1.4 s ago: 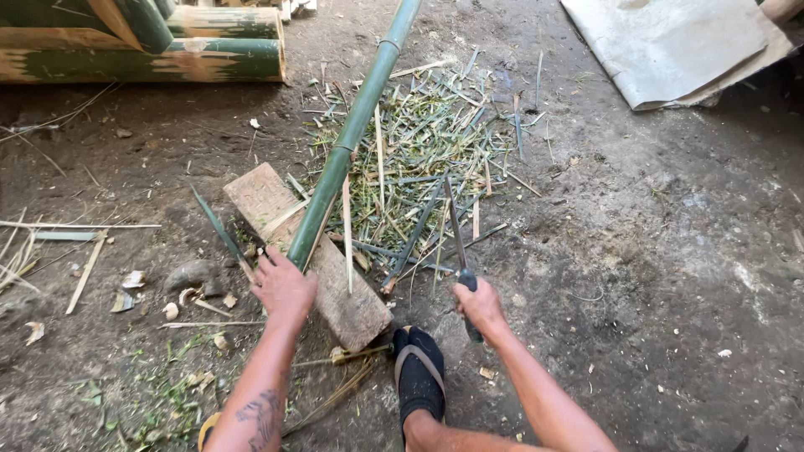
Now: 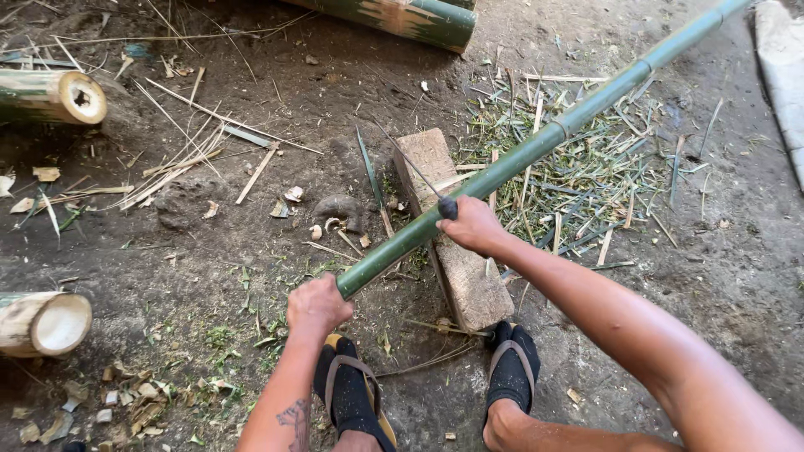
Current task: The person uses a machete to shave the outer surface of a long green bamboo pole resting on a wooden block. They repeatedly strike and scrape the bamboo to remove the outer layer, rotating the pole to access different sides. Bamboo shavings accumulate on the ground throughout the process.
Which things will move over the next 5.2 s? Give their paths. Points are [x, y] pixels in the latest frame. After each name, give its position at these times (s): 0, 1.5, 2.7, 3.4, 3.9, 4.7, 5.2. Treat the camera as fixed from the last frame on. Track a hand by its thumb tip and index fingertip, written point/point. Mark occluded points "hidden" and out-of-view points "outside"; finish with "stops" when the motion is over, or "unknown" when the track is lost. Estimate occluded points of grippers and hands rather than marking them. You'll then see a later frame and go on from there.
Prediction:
long thin green bamboo pole: [540, 143] [532, 152] [508, 159] [485, 159] stops
machete with dark handle: [425, 181] [406, 264] [361, 263] [347, 251] [316, 267] [339, 251] [324, 269]
left hand: [345, 303]/[329, 291] [322, 317]/[316, 309] [430, 235]/[418, 217] [421, 215]/[410, 199] stops
right hand: [438, 223]/[455, 214] [422, 297]/[419, 278] [379, 332]/[384, 314] [345, 306]/[356, 303] [326, 317]/[338, 308] [346, 303]/[368, 292] [333, 324]/[345, 317]

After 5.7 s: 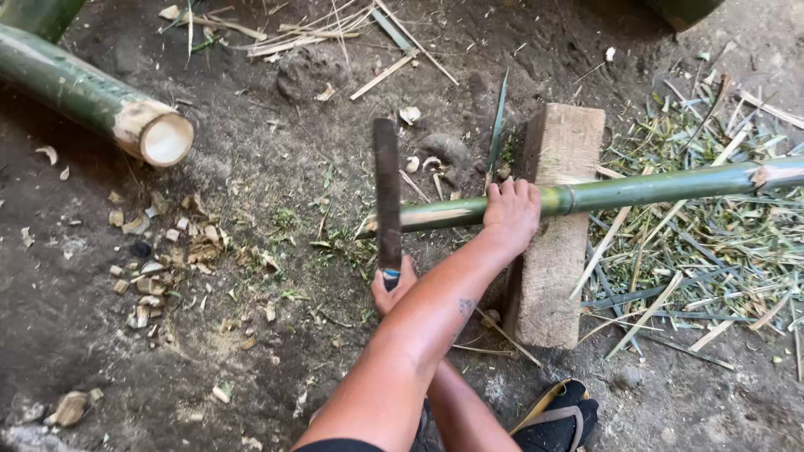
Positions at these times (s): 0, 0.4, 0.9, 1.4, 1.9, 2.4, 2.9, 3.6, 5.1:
long thin green bamboo pole: [638, 190] [634, 188] [635, 187] [630, 178] [629, 177] [628, 178] stops
machete with dark handle: [388, 213] [383, 215] [402, 220] [427, 201] [383, 209] [428, 208] [438, 210] [440, 212] [390, 223]
left hand: [526, 212]/[525, 187] [521, 210]/[522, 182] [519, 214]/[520, 184] [518, 208]/[519, 181] [514, 207]/[516, 179] [512, 203]/[513, 178] [513, 202]/[514, 175] [507, 211]/[514, 173] [506, 212]/[510, 180]
right hand: [381, 273]/[397, 267] [373, 277]/[389, 271] [385, 271]/[397, 270] [395, 261]/[403, 268] [376, 265]/[390, 262] [370, 274]/[380, 273] [388, 279]/[399, 283] [380, 291]/[392, 291] [359, 300]/[371, 292]

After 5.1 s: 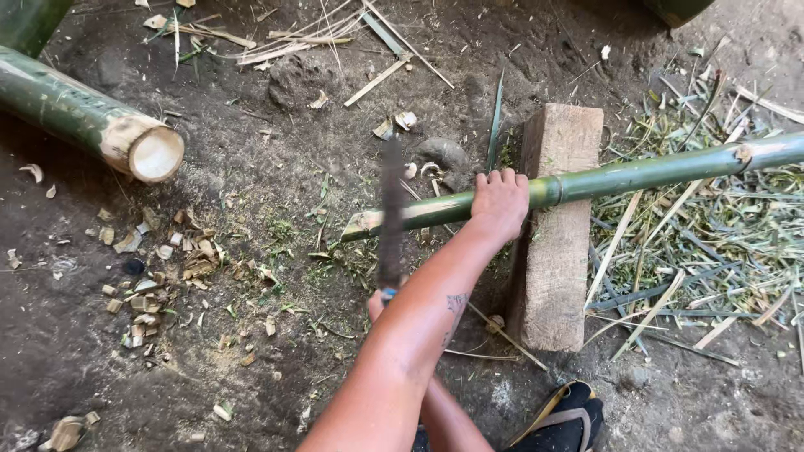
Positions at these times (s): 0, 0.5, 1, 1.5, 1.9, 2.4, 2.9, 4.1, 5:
long thin green bamboo pole: [628, 176] [636, 182] [625, 180] [635, 187] [627, 176] [628, 180] [626, 178] [634, 208] [630, 203]
machete with dark handle: [391, 229] [441, 228] [384, 237] [380, 234] [347, 253] [408, 235] [413, 231] [429, 247] [346, 260]
left hand: [508, 215]/[512, 183] [518, 214]/[523, 184] [512, 209]/[513, 179] [516, 212]/[517, 182] [512, 210]/[511, 181] [513, 207]/[512, 180] [510, 208]/[510, 179] [517, 227]/[517, 200] [523, 223]/[522, 200]
right hand: [360, 308]/[372, 299] [386, 306]/[397, 303] [381, 303]/[394, 304] [379, 288]/[388, 292] [359, 313]/[370, 306] [378, 314]/[388, 310] [380, 309]/[389, 305] [415, 303]/[421, 303] [368, 324]/[379, 311]

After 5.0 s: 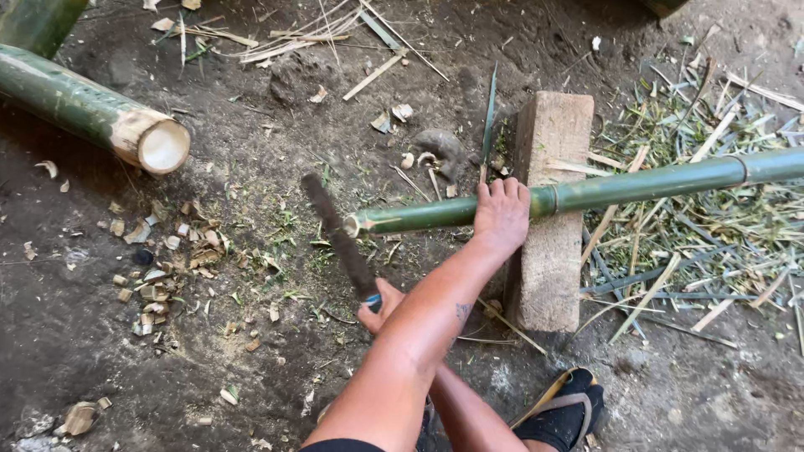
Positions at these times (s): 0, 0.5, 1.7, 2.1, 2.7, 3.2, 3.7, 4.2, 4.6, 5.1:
long thin green bamboo pole: [623, 188] [624, 181] [626, 179] [629, 181] [630, 214] [630, 207] [629, 212] [632, 207] [627, 206] [629, 200]
machete with dark handle: [348, 251] [377, 235] [328, 268] [338, 258] [428, 238] [443, 234] [413, 245] [347, 254] [350, 247] [397, 230]
left hand: [519, 212]/[518, 190] [518, 212]/[518, 189] [512, 224]/[520, 185] [510, 225]/[520, 189] [525, 230]/[523, 206] [524, 225]/[524, 205] [525, 229]/[527, 207] [517, 237]/[526, 204] [518, 239]/[524, 204] [523, 233]/[524, 199]
right hand: [370, 313]/[380, 301] [381, 315]/[393, 305] [361, 313]/[372, 305] [365, 307]/[374, 301] [429, 302]/[429, 301] [413, 292]/[404, 309] [393, 303]/[399, 307] [369, 302]/[382, 301] [365, 303]/[378, 303] [395, 289]/[404, 294]

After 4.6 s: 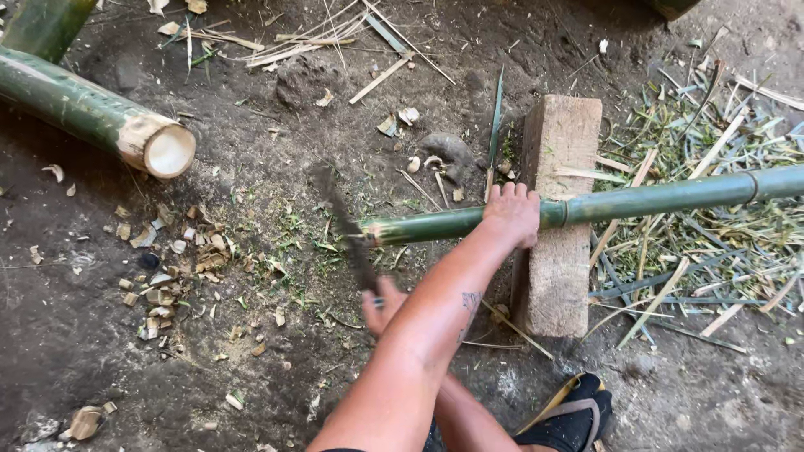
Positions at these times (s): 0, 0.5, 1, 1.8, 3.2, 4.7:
machete with dark handle: [354, 246] [401, 229] [344, 266] [365, 249] [392, 230] [431, 221]
left hand: [521, 237]/[527, 202] [527, 231]/[528, 196] [527, 234]/[524, 198] [527, 230]/[526, 198] [528, 211]/[524, 191] [518, 221]/[520, 188]
right hand: [370, 302]/[383, 302] [400, 287]/[409, 293] [364, 306]/[372, 299] [376, 293]/[385, 292] [390, 277]/[398, 288] [400, 293]/[397, 296]

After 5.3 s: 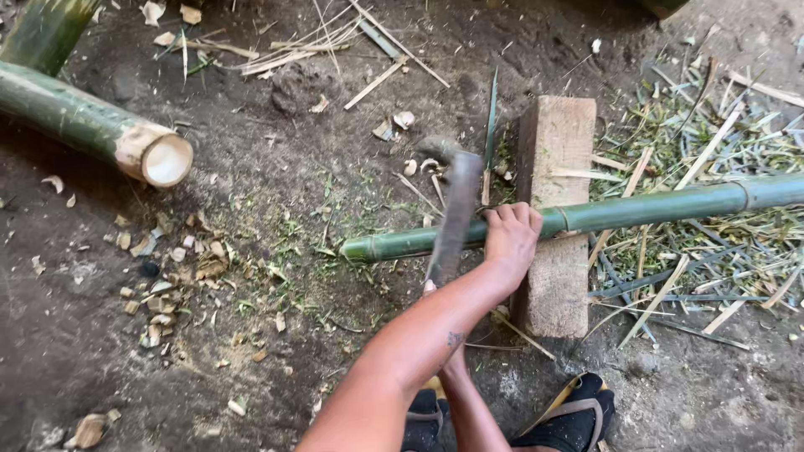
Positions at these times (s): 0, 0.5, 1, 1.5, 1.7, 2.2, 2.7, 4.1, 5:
machete with dark handle: [450, 236] [384, 247] [374, 237] [426, 227] [332, 246] [378, 234] [412, 225] [354, 239] [378, 255]
left hand: [522, 234]/[522, 209] [519, 231]/[516, 209] [518, 235]/[517, 209] [516, 228]/[515, 206] [512, 233]/[515, 208] [514, 228]/[516, 208] [512, 236]/[514, 205] [509, 244]/[513, 203] [507, 243]/[513, 205]
right hand: [412, 298]/[407, 302] [390, 297]/[393, 298] [376, 287]/[382, 292] [404, 272]/[405, 286] [353, 294]/[362, 291] [393, 295]/[395, 293] [408, 276]/[403, 278] [376, 280]/[383, 283] [382, 321]/[386, 318]

